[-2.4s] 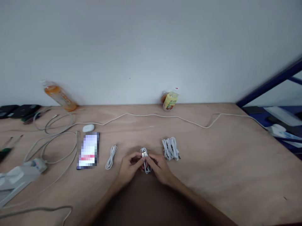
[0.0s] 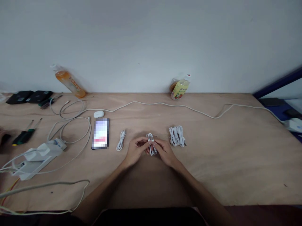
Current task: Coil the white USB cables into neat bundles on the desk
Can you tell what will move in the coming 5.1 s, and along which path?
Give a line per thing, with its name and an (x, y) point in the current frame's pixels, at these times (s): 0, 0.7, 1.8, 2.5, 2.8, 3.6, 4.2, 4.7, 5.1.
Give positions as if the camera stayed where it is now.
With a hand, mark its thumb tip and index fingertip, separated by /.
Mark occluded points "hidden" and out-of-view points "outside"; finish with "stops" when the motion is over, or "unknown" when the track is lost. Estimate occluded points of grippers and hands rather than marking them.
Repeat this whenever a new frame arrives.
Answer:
left hand: (155, 141)/(153, 144) (155, 142)/(153, 145) (156, 143)/(154, 145) (155, 142)/(152, 145) (155, 142)/(153, 145) (155, 142)/(152, 146) (156, 145)/(153, 143) (152, 139)/(154, 137) (151, 138)/(150, 146)

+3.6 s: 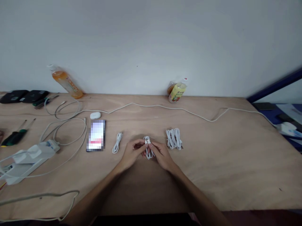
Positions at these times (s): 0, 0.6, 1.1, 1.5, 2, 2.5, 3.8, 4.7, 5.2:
left hand: (151, 145)/(149, 148) (153, 147)/(149, 146) (148, 141)/(151, 140) (147, 140)/(147, 149) (149, 143)/(149, 151) (149, 145)/(152, 144) (149, 144)/(148, 143) stops
right hand: (148, 143)/(147, 154) (149, 143)/(148, 151) (147, 144)/(149, 148) (152, 140)/(149, 148) (148, 144)/(146, 147) (147, 146)/(149, 153) (148, 143)/(152, 151) stops

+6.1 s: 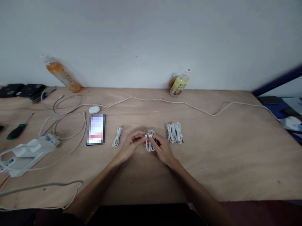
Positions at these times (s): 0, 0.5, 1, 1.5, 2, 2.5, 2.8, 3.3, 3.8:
left hand: (149, 138)/(149, 136) (149, 138)/(149, 137) (149, 138)/(148, 136) (150, 137)/(142, 138) (144, 134)/(140, 138) (141, 131)/(149, 127) (146, 135)/(150, 125) (143, 133)/(152, 128) (141, 132)/(149, 125)
right hand: (149, 137)/(149, 145) (148, 138)/(150, 146) (147, 139)/(151, 145) (153, 136)/(151, 142) (157, 133)/(154, 135) (156, 134)/(154, 133) (151, 138)/(148, 133) (150, 136)/(144, 136) (159, 129)/(151, 134)

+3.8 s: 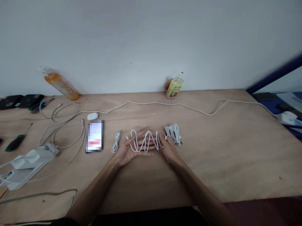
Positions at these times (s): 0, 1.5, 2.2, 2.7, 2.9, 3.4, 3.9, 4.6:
left hand: (139, 136)/(147, 129) (138, 134)/(145, 126) (145, 144)/(144, 128) stops
right hand: (157, 132)/(149, 137) (159, 132)/(153, 128) (156, 135)/(151, 131) (152, 138)/(150, 131) (151, 139)/(152, 134) (150, 138)/(157, 140) (152, 138)/(156, 139) (150, 140)/(147, 135)

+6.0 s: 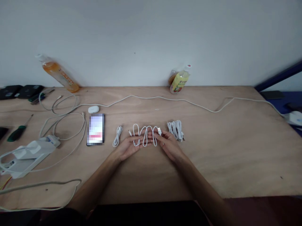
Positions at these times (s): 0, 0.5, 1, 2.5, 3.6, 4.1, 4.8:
white USB cable: (145, 136) (145, 134) (145, 135) (145, 137) (143, 142) (143, 143) (148, 154)
left hand: (144, 138)/(151, 130) (141, 139)/(150, 129) (140, 139)/(150, 130) (135, 127)/(148, 130) (152, 152)/(150, 146) (154, 153)/(152, 144) (155, 171)/(159, 154)
right hand: (153, 134)/(151, 130) (159, 129)/(155, 129) (160, 128)/(153, 128) (159, 132)/(149, 130) (146, 145)/(146, 139) (149, 142)/(147, 137) (143, 152)/(143, 150)

